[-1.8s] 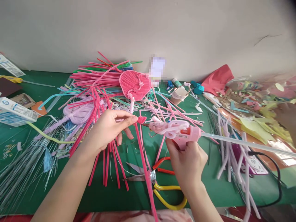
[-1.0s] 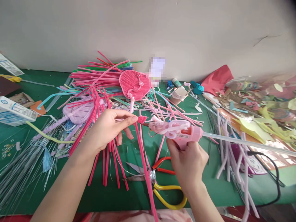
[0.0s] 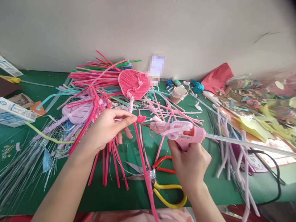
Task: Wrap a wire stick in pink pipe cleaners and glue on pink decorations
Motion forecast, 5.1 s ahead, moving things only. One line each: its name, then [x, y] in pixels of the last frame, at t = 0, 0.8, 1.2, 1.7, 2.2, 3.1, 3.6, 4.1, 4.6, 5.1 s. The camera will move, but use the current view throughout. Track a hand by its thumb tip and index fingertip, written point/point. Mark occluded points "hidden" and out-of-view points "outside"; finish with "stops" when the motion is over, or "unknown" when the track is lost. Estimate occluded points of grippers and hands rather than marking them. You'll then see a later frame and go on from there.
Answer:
pink hot glue gun: [183, 133] [181, 132] [180, 133] [181, 133] [187, 133] [183, 121] stops
left hand: [138, 118]/[137, 121] [139, 118]/[137, 122] [138, 118]/[137, 120] [137, 119]/[137, 121] [138, 118]/[137, 122] [136, 116]/[134, 121] [137, 118]/[135, 121] [142, 119]/[139, 121] [143, 119]/[139, 127] [145, 120]/[140, 127]
right hand: [173, 136]/[177, 133] [173, 137]/[176, 135] [172, 137]/[175, 138] [172, 137]/[176, 139] [176, 137]/[186, 148] [158, 143]/[145, 134] [162, 140]/[149, 133] [161, 138]/[149, 132] [163, 135]/[152, 132] [159, 119]/[156, 120]

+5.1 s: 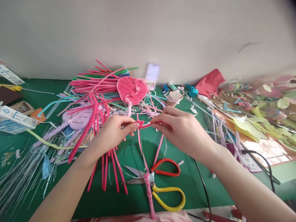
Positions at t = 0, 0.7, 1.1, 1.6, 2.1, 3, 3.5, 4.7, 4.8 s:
wire hoop stick wrapped with pink pipe cleaner: [142, 155] [146, 156] [148, 165] [148, 164] [146, 165] [147, 162] [148, 162] [150, 158] [151, 158]
left hand: [142, 124]/[138, 131] [144, 127]/[141, 133] [146, 138]/[143, 139] [145, 139]/[144, 139] [143, 141]/[143, 140] [142, 134]/[144, 137] [145, 132]/[145, 139] [152, 131]/[150, 132] [152, 131]/[150, 131]
right hand: [155, 123]/[152, 124] [151, 118]/[148, 121] [156, 130]/[156, 132] [152, 131]/[151, 129] [153, 135]/[152, 134] [156, 131]/[153, 131] [155, 128]/[155, 128] [159, 124]/[162, 128] [159, 123]/[163, 127]

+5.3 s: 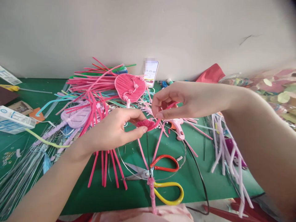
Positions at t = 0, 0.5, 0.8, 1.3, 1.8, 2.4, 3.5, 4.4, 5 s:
pink hot glue gun: [178, 127] [178, 127] [178, 127] [178, 127] [178, 127] [178, 127] [178, 127] [178, 127] [184, 120]
wire hoop stick wrapped with pink pipe cleaner: [148, 154] [148, 154] [150, 156] [150, 157] [147, 157] [150, 157] [137, 157] [132, 152] [131, 152]
left hand: [148, 128]/[147, 130] [147, 128]/[146, 131] [150, 130]/[149, 132] [149, 132]/[148, 135] [143, 131]/[144, 134] [142, 127]/[144, 127] [137, 123]/[134, 122] [127, 127]/[126, 125] [125, 131]/[124, 126]
right hand: [155, 121]/[159, 122] [157, 120]/[157, 123] [155, 124]/[161, 127] [156, 129]/[156, 130] [151, 131]/[148, 132] [146, 131]/[146, 129] [133, 130]/[136, 130] [194, 125]/[197, 128] [177, 126]/[186, 125]

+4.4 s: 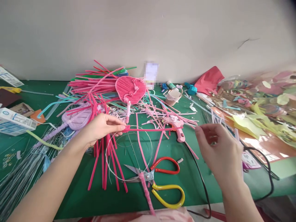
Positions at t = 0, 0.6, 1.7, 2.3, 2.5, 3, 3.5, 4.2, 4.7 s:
pink hot glue gun: [176, 125] [183, 122] [152, 133] stops
wire hoop stick wrapped with pink pipe cleaner: [132, 154] [131, 154] [127, 155] stops
right hand: [194, 126]/[197, 129] [178, 127]/[186, 126] [151, 142]/[159, 150] [151, 143]/[158, 152] [151, 143]/[158, 151] [151, 143]/[158, 151] [152, 144]/[158, 153] [149, 141]/[157, 146] [149, 142]/[157, 149]

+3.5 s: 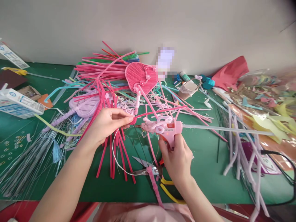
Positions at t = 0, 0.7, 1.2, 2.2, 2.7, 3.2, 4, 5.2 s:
pink hot glue gun: [166, 128] [168, 126] [166, 126] [226, 129] [193, 123] stops
wire hoop stick wrapped with pink pipe cleaner: [137, 149] [137, 148] [136, 149] [137, 148] [137, 148] [138, 150] [141, 151] [144, 151]
left hand: [137, 120]/[132, 119] [136, 120]/[132, 119] [136, 119]/[131, 119] [134, 120]/[131, 120] [133, 121]/[131, 118] [133, 119]/[131, 118] [135, 127]/[135, 120] [139, 129]/[137, 124]
right hand: [164, 139]/[172, 149] [161, 135]/[170, 141] [161, 136]/[170, 144] [194, 138]/[207, 145] [185, 122]/[195, 125] [148, 129]/[141, 127] [149, 140]/[141, 138] [143, 115]/[146, 115]

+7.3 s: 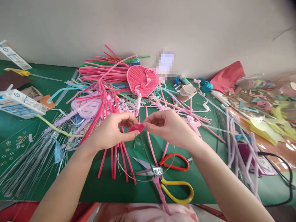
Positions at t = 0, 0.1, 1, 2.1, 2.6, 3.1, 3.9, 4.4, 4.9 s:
wire hoop stick wrapped with pink pipe cleaner: [146, 153] [146, 153] [146, 154] [155, 149] [155, 151] [152, 152] [155, 147] [157, 145] [152, 146]
left hand: [141, 132]/[137, 129] [141, 132]/[137, 130] [141, 134]/[136, 134] [149, 123]/[145, 120] [150, 128]/[145, 126] [148, 130]/[142, 128] [152, 122]/[146, 119] [149, 119]/[144, 114] [145, 101]/[147, 108]
right hand: [144, 128]/[143, 130] [144, 128]/[144, 131] [143, 130]/[145, 133] [159, 156]/[157, 153] [155, 160]/[154, 161] [152, 160]/[151, 161] [157, 155]/[154, 155] [157, 151]/[155, 153] [150, 156]/[148, 140]

